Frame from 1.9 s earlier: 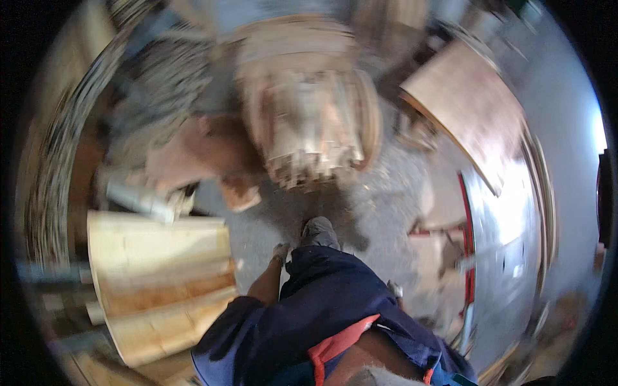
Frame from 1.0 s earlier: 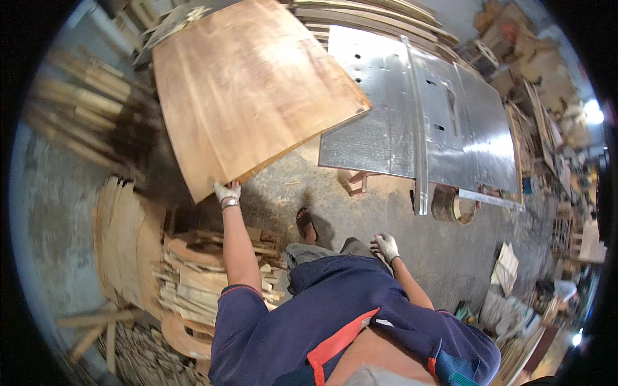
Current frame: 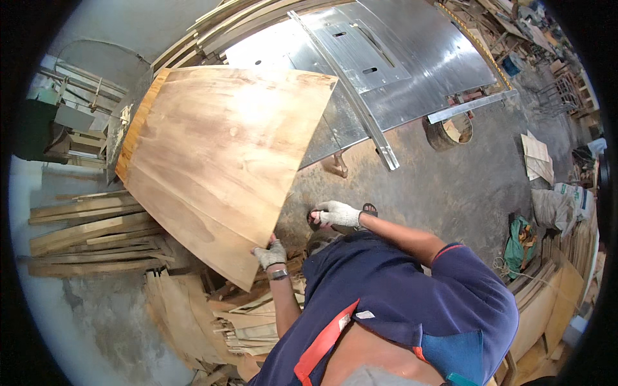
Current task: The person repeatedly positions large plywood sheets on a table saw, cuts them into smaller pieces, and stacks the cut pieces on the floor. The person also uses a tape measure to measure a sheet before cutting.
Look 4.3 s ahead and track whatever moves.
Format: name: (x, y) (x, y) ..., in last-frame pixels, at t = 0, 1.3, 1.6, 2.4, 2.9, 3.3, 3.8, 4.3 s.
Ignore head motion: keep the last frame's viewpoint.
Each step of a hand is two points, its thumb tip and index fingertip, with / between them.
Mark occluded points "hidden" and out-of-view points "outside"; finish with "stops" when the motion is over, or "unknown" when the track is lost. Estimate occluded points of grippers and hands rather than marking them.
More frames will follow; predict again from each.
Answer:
large reddish plywood sheet: (227, 154) (431, 158) (453, 158) (476, 145) (494, 156) (497, 158) (485, 151) (474, 138)
left hand: (248, 245)/(254, 235) (354, 262)/(355, 254) (369, 264)/(371, 248) (457, 234)/(449, 219) (429, 278)/(418, 261) (439, 264)/(429, 260) (422, 258)/(414, 257) (411, 247)/(404, 244)
right hand: (314, 214)/(315, 217) (491, 164)/(487, 169) (501, 159)/(498, 162) (528, 164)/(526, 164) (525, 169)/(518, 165) (533, 168)/(527, 164) (520, 171)/(516, 169) (515, 169)/(510, 168)

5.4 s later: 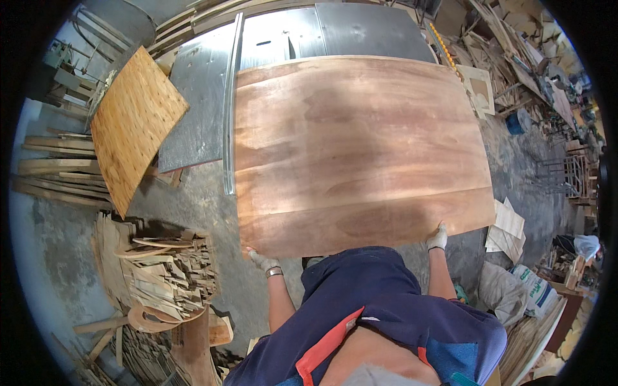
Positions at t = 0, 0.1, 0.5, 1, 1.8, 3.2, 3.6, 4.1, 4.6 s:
large reddish plywood sheet: (359, 150) (359, 147) (360, 135) (362, 125) (353, 106) (341, 92) (348, 90) (347, 76) (341, 58)
left hand: (246, 247)/(253, 238) (245, 246)/(253, 236) (245, 230)/(237, 242) (259, 221)/(249, 190) (260, 208)/(251, 188) (263, 189)/(247, 161) (258, 183)/(245, 158) (257, 162)/(243, 138) (257, 138)/(243, 116)
right hand: (443, 220)/(439, 217) (443, 219)/(439, 217) (438, 208)/(437, 206) (427, 186)/(427, 187) (426, 170)/(429, 175) (351, 176)/(350, 150) (348, 169)/(346, 143) (346, 147)/(343, 123) (342, 122)/(338, 99)

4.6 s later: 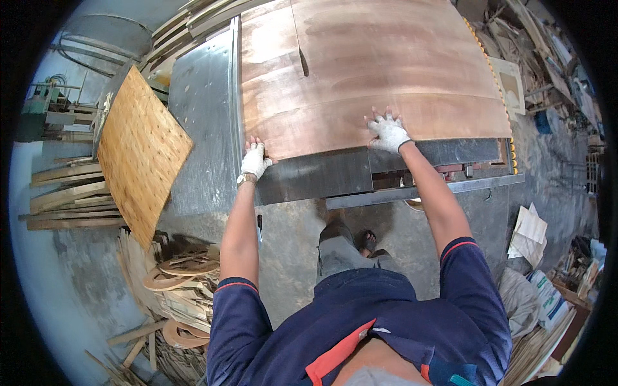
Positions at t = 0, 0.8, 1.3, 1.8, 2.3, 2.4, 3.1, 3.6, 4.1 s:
large reddish plywood sheet: (367, 66) (359, 50) (359, 43) (384, 39) (384, 31) (383, 35) (392, 37) (427, 95) (440, 114)
narrow cut plywood strip: hidden hidden hidden (270, 43) (271, 14) (271, 12) (267, 14) (259, 22) (269, 166)
left hand: (276, 164)/(257, 139) (267, 127)/(252, 105) (265, 109)/(251, 88) (263, 96)/(250, 78) (264, 58)/(253, 49) (262, 53)/(251, 45) (251, 37)/(246, 33) (239, 68)/(233, 60) (287, 258)/(273, 253)
right hand: (372, 148)/(366, 118) (363, 107)/(356, 81) unknown

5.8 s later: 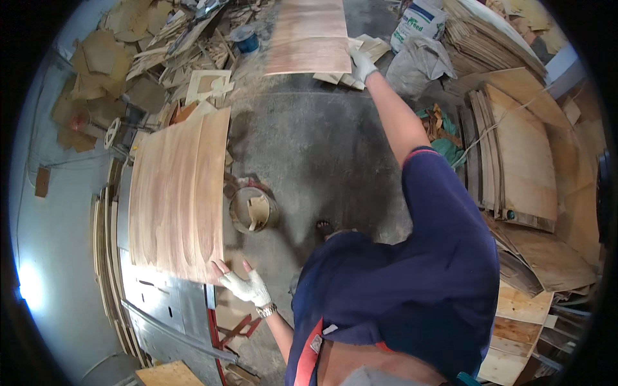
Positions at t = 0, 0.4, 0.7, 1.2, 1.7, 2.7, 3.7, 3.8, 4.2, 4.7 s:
large reddish plywood sheet: (179, 198) (177, 189) (181, 198) (188, 191) (199, 185) (258, 243) (240, 261) (239, 260) (230, 259) (215, 256)
narrow cut plywood strip: (309, 34) (339, 55) stops
left hand: (240, 263)/(216, 262) (240, 276)/(234, 274) (226, 281)/(232, 282) (229, 267)/(237, 266) (244, 267)/(258, 267) (325, 340)/(337, 339) (302, 349)/(310, 348) (301, 349)/(309, 348) (293, 347)/(302, 349) (271, 344)/(281, 346)
right hand: (342, 53)/(335, 57) (344, 224)/(347, 221) (318, 192)/(325, 190) (240, 155)/(245, 158) (252, 146)/(256, 148) (327, 134)/(323, 137) (319, 171)/(316, 176) (319, 173)/(316, 178) (308, 176)/(308, 179) (290, 176)/(289, 179)

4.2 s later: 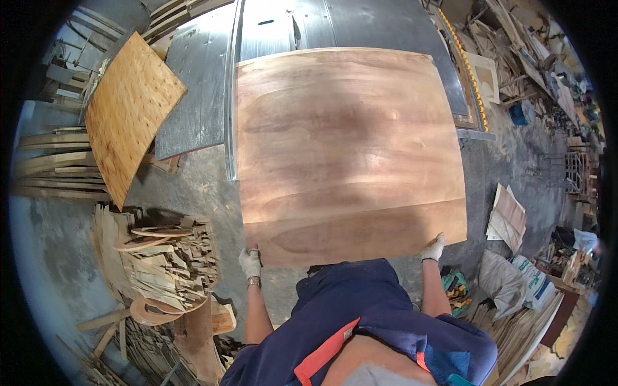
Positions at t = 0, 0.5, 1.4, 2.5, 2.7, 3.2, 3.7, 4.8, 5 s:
large reddish plywood sheet: (348, 150) (346, 127) (341, 87) (338, 44) (337, 38) (335, 27) (332, 21) (350, 16) (348, 12)
left hand: (256, 242)/(254, 249) (252, 218)/(251, 227) (273, 199)/(258, 166) (265, 135)/(256, 107) (266, 125)/(256, 97) (262, 99)/(254, 74) (261, 85)/(254, 60) (260, 62)/(253, 43) (260, 53)/(254, 34)
right hand: (444, 231)/(436, 225) (440, 209)/(433, 203) (428, 163)/(436, 169) (352, 122)/(348, 102) (351, 113)/(346, 92) (345, 85)/(340, 68) (343, 71)/(336, 54) (338, 48)/(332, 35) (339, 48)/(333, 34)

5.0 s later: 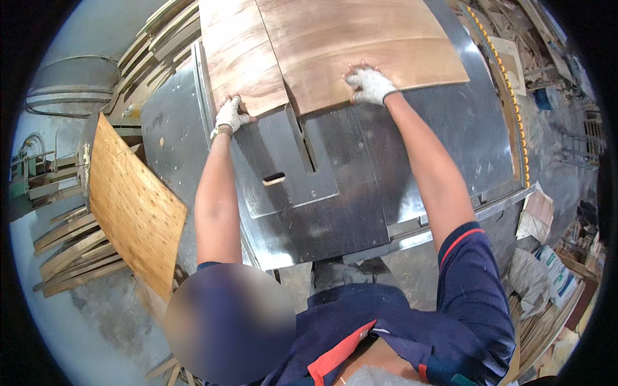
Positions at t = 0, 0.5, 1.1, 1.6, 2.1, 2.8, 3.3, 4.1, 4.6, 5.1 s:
large reddish plywood sheet: (359, 43) (352, 34) (376, 45) (434, 185) (454, 247) (461, 230) (422, 168) (425, 207) (386, 286) (367, 277)
narrow cut plywood strip: (241, 56) (240, 39) (237, 46) (257, 146) (287, 206) (556, 193) (549, 222) stops
left hand: (254, 123)/(237, 94) (238, 90)/(223, 69) (227, 106)/(217, 98) (288, 272)/(274, 265) (330, 321)/(323, 318) (369, 279)/(356, 264) (345, 227)/(345, 221) (360, 283)/(351, 280) (330, 338)/(323, 333) (315, 327)/(312, 324)
right hand: (357, 102)/(344, 78) (408, 82)/(407, 86) (440, 95)/(437, 94) (441, 249)/(440, 246) (348, 325)/(353, 316) (550, 291)/(548, 280) (490, 247)/(488, 246) (475, 256)/(483, 253) (449, 305)/(449, 303) (443, 298)/(444, 296)

